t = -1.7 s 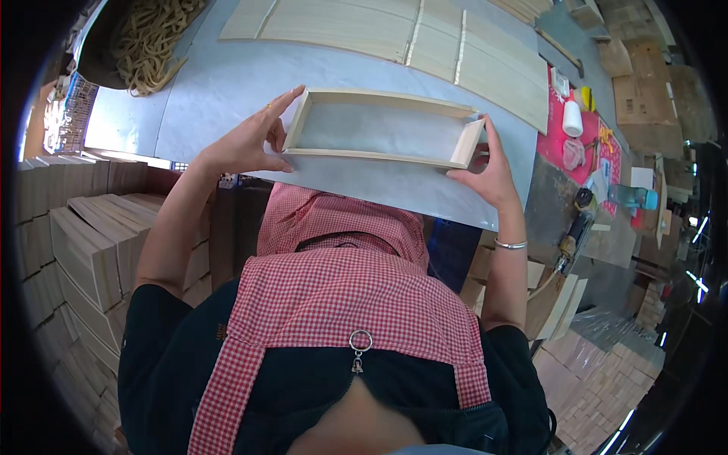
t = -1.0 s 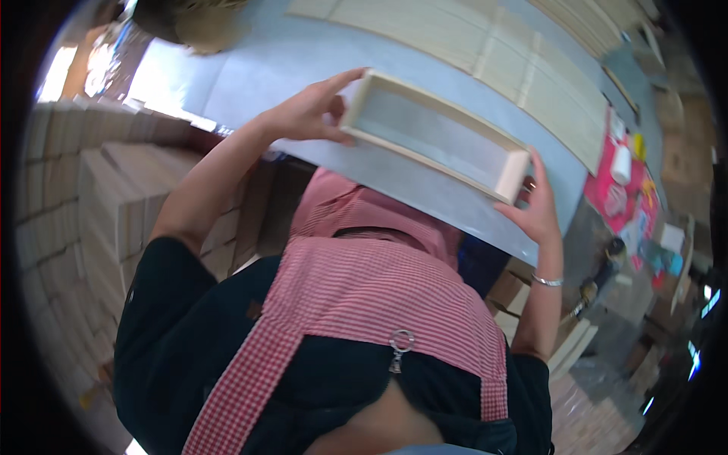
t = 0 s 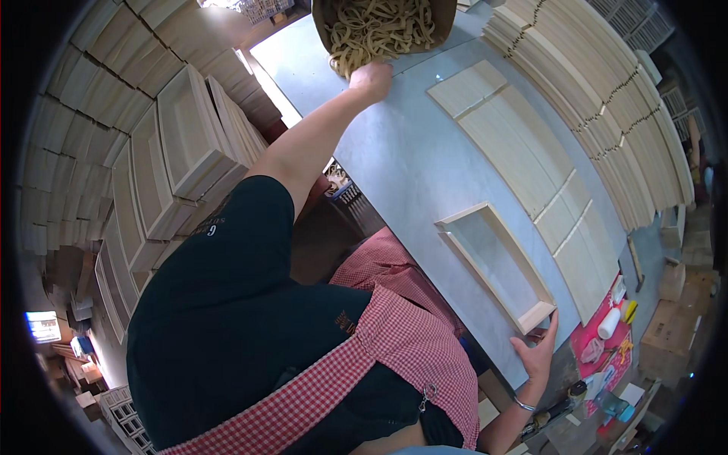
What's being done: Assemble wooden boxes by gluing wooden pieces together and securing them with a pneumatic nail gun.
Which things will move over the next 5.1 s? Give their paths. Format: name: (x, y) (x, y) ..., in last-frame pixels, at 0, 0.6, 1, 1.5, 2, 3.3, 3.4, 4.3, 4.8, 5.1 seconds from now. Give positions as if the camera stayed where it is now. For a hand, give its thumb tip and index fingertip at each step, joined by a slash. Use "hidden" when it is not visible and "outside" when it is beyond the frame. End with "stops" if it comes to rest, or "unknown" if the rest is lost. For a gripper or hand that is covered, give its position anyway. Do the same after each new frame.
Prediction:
tan rubber band: (366, 63) (454, 139) (482, 288) (527, 246) (499, 258) (483, 270) (484, 272) hidden hidden hidden
left hand: (388, 83)/(393, 76) (507, 109)/(515, 90) (490, 271)/(505, 266) (466, 203)/(449, 169) (401, 229)/(437, 193) (443, 206)/(457, 200) (444, 206)/(457, 201) (443, 207)/(460, 178) (424, 231)/(462, 184) (421, 228)/(459, 187)
right hand: (514, 342)/(554, 310) (523, 299)/(558, 272) (491, 306)/(503, 307) (528, 339)/(553, 344) (505, 338)/(534, 326) (529, 324)/(529, 316) (530, 323)/(530, 316) (540, 320)/(551, 306) (500, 342)/(541, 298) (502, 336)/(542, 295)

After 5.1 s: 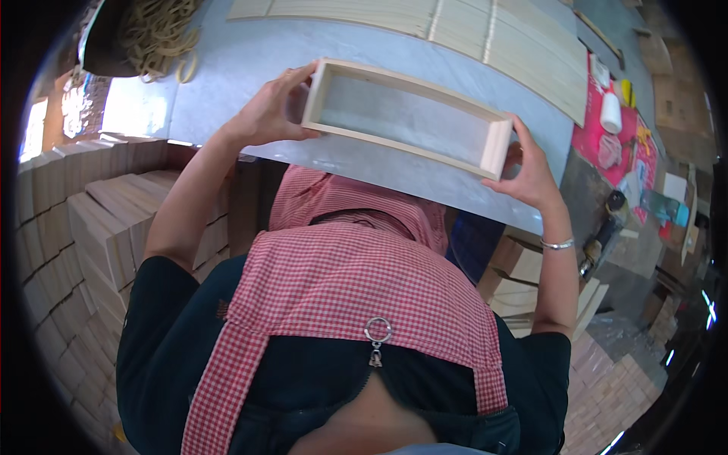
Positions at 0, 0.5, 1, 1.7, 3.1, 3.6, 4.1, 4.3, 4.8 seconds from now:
rectangular wooden box frame: (408, 116) (409, 114) (415, 106) (401, 96) (421, 104) stops
white glue bottle with red nozzle: (611, 111) (611, 111) (611, 111) (611, 111) (611, 111) (611, 111) (613, 120) (605, 108) (626, 145)
left hand: (312, 134)/(320, 66) (313, 136)/(323, 68) (375, 137)/(378, 84) (493, 157)/(471, 149) unknown
right hand: (488, 184)/(506, 115) (490, 178)/(509, 111) (486, 176)/(506, 108) (483, 162)/(500, 104) (528, 116)/(526, 129) (546, 126)/(544, 135) (604, 110)/(615, 122) (596, 109)/(608, 123) (628, 156)/(626, 154)

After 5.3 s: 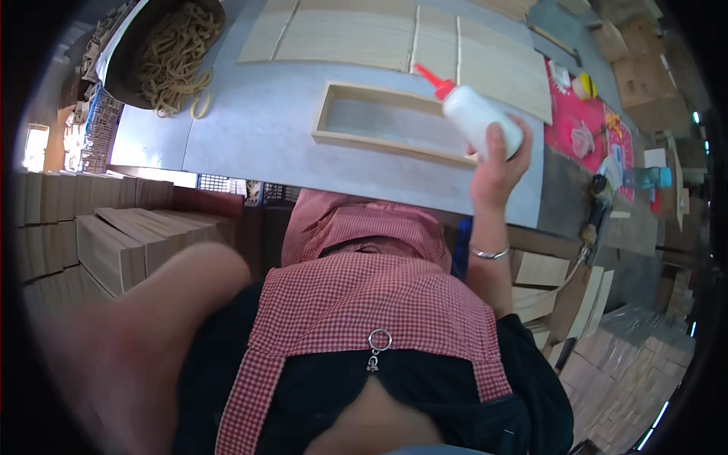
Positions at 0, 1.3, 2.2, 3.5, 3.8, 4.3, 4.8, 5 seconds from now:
white glue bottle with red nozzle: (480, 121) (451, 131) (417, 159) (412, 122) (383, 121) (376, 114) (374, 87) (376, 82)
pink rag: (581, 140) (523, 106) (570, 121) (563, 132) stops
right hand: (490, 128)/(504, 116) (513, 106)/(523, 93) (568, 132)/(571, 119) (419, 124)/(437, 95) (387, 125)/(404, 91) (379, 120)/(394, 86) (374, 94)/(393, 65) (374, 89)/(395, 60)

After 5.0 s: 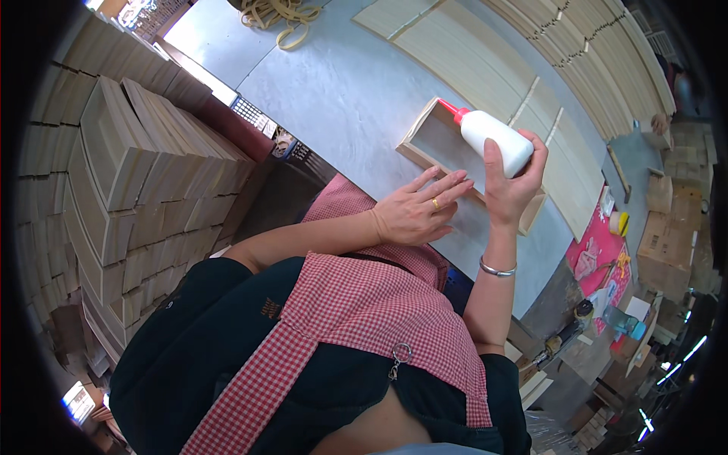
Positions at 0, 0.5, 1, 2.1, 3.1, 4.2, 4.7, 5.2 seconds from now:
white glue bottle with red nozzle: (495, 141) (522, 173) (553, 214) (560, 268) (469, 178) (531, 253) (547, 279) (560, 280)
right hand: (486, 144)/(518, 132) (515, 173)/(545, 167) (550, 212)/(572, 212) (557, 267)/(576, 267) (474, 181)/(497, 167) (537, 252)/(553, 245) (552, 278)/(564, 276) (561, 282)/(570, 282)

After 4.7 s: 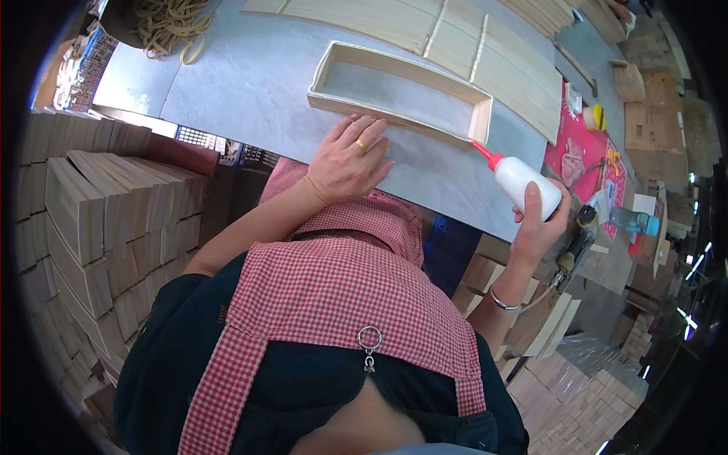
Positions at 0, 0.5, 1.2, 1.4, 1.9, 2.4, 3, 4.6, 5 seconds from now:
white glue bottle with red nozzle: (526, 187) (543, 185) (582, 142) (577, 129) stops
thin rectangular wooden panel: hidden hidden hidden hidden hidden (492, 319) (604, 305) (385, 101) (390, 103)
right hand: (532, 185)/(547, 181) (546, 188)/(558, 187) (576, 142)/(586, 158) (567, 127)/(579, 138) (552, 306)/(551, 305) (483, 309)/(477, 326) (576, 289)/(592, 307) (440, 149)/(435, 98) (463, 134)/(473, 100)

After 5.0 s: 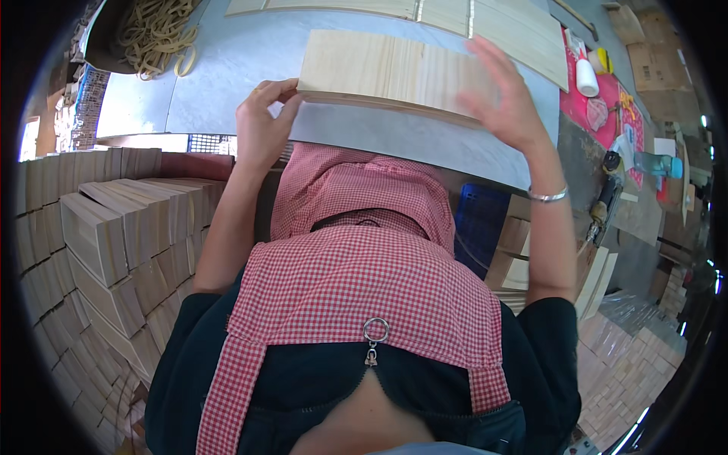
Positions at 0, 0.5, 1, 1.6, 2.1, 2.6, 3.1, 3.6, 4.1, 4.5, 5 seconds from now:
left hand: (300, 97)/(295, 84) (294, 79)/(297, 83) (292, 85)/(296, 85) (285, 91)/(293, 89) (282, 91)/(287, 86) (303, 95)/(300, 83) (298, 96)/(294, 90) (295, 89)/(292, 85) unknown
right hand: (473, 89)/(476, 53) (491, 117)/(484, 115) (490, 121)/(481, 119) (481, 125)/(478, 124) (489, 124)/(490, 122) (495, 128)/(497, 126) (497, 123)/(499, 121) (490, 115)/(493, 113) (484, 111)/(494, 114) (530, 121)/(539, 110) (589, 120)/(592, 121)

